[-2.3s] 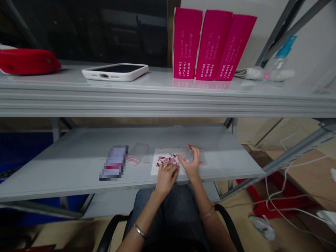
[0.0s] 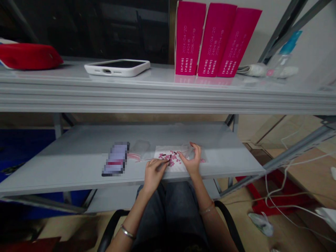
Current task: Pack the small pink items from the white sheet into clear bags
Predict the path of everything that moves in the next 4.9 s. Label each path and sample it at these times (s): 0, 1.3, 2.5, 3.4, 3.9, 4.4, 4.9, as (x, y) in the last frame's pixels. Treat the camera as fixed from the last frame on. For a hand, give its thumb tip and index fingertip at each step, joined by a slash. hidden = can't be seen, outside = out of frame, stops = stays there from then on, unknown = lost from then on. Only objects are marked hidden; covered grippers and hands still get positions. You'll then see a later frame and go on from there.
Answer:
clear zip bag: (187, 153) (182, 156) (179, 167) (178, 166) (178, 166) (197, 154) (198, 154)
left hand: (168, 164)/(169, 161) (179, 149)/(177, 142) (179, 158)/(180, 159) (177, 159)/(177, 160) (177, 159)/(178, 161) (194, 147)/(195, 147) (162, 155)/(166, 149)
right hand: (181, 153)/(190, 145) (191, 152)/(191, 149) (182, 160)/(180, 158) (182, 160)/(182, 158) (187, 158)/(184, 157) (203, 142)/(199, 143) (202, 149)/(203, 147)

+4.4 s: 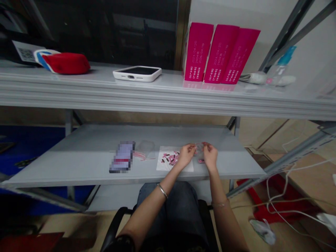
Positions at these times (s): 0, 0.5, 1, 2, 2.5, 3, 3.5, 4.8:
clear zip bag: hidden (144, 151) (144, 151) (163, 165) (164, 169) (165, 172) (165, 178) (168, 172)
left hand: (197, 147)/(197, 148) (166, 154)/(170, 149) (141, 157)/(145, 152) (161, 162)/(163, 158) (164, 168)/(163, 163) (164, 170)/(162, 162) (167, 172)/(169, 183) (165, 174)/(166, 176)
right hand: (206, 143)/(202, 145) (204, 150)/(205, 149) (203, 149)/(203, 149) (166, 164)/(160, 169) (166, 164)/(165, 166) (168, 166)/(167, 169) (169, 168)/(168, 175) (167, 175)/(162, 165)

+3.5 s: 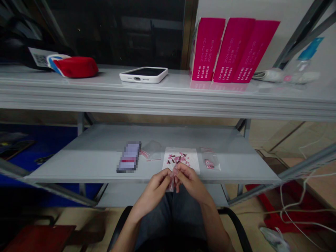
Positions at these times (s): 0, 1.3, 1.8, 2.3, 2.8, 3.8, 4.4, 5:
clear zip bag: (172, 181) (174, 174) (172, 176) (160, 164) (160, 163) (169, 164) (165, 164) (169, 164)
small pink item: hidden hidden hidden (189, 166) (188, 165) (177, 155) hidden hidden
small pink item: hidden hidden hidden hidden hidden hidden (187, 162) (173, 156)
left hand: (173, 174)/(175, 185) (171, 176)/(172, 178) (169, 185)/(174, 165) (168, 167)/(162, 153) (168, 167)/(162, 156) (177, 167)/(171, 156) (172, 168)/(168, 155) (176, 168)/(174, 157)
right hand: (175, 171)/(174, 177) (173, 177)/(168, 166) (168, 180)/(166, 170) (192, 166)/(191, 162) (189, 166)/(189, 164) (181, 158)/(177, 155) (189, 162)/(189, 163) (175, 156)/(174, 157)

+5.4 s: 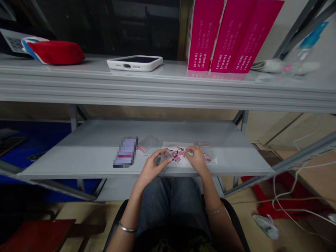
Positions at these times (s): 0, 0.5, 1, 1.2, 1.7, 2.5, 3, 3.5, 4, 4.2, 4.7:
small pink item: hidden (181, 157) (179, 146) (167, 152) hidden hidden hidden hidden hidden hidden hidden
small pink item: hidden hidden hidden hidden (180, 158) (181, 149) hidden hidden hidden hidden hidden
small pink item: hidden hidden hidden hidden hidden hidden hidden (180, 162) (176, 148) (167, 151) hidden
right hand: (186, 152)/(185, 151) (183, 156)/(185, 156) (181, 147)/(181, 148) (169, 153)/(167, 154) (182, 158)/(182, 156) (182, 151)/(181, 152) (180, 154)/(177, 152) (182, 162)/(182, 163) (177, 150)/(175, 149) (168, 153)/(165, 153) (178, 162)/(178, 161)

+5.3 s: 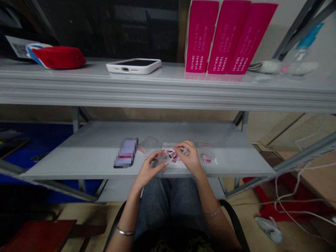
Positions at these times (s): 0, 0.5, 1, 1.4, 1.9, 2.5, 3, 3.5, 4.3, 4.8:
clear zip bag: (161, 160) (159, 159) (158, 160) (161, 161) (159, 162) (168, 163) (173, 164) (174, 161) stops
small pink item: hidden hidden (171, 159) (165, 150) hidden hidden hidden hidden hidden hidden
left hand: (167, 163)/(165, 153) (165, 163)/(163, 153) (164, 163)/(162, 153) (167, 163)/(164, 152) (166, 160)/(161, 152) (166, 157)/(163, 155) (167, 157)/(166, 158) (169, 155)/(170, 159) (173, 158)/(173, 158) (175, 156)/(177, 157)
right hand: (176, 149)/(175, 149) (173, 158)/(173, 159) (173, 160)/(172, 160) (168, 152)/(167, 150) (170, 160)/(166, 153) (174, 158)/(174, 155) (181, 153)/(179, 153) (180, 154)/(178, 155) (175, 157)/(174, 157) (179, 155)/(178, 155)

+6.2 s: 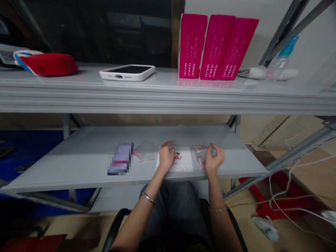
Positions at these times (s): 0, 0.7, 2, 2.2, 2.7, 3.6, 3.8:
clear zip bag: (144, 151) (146, 153) (168, 163) (168, 164) (169, 165) (172, 169) (172, 172)
left hand: (173, 149)/(174, 143) (145, 155)/(146, 149) (169, 161)/(169, 155) (170, 162)/(170, 155) (171, 163)/(169, 156) (179, 171)/(175, 172) (177, 168)/(174, 176)
right hand: (211, 149)/(211, 146) (170, 157)/(166, 155) (169, 160)/(168, 159) (170, 159)/(169, 159) (172, 160)/(170, 163) (172, 163)/(174, 170) (173, 164)/(175, 171)

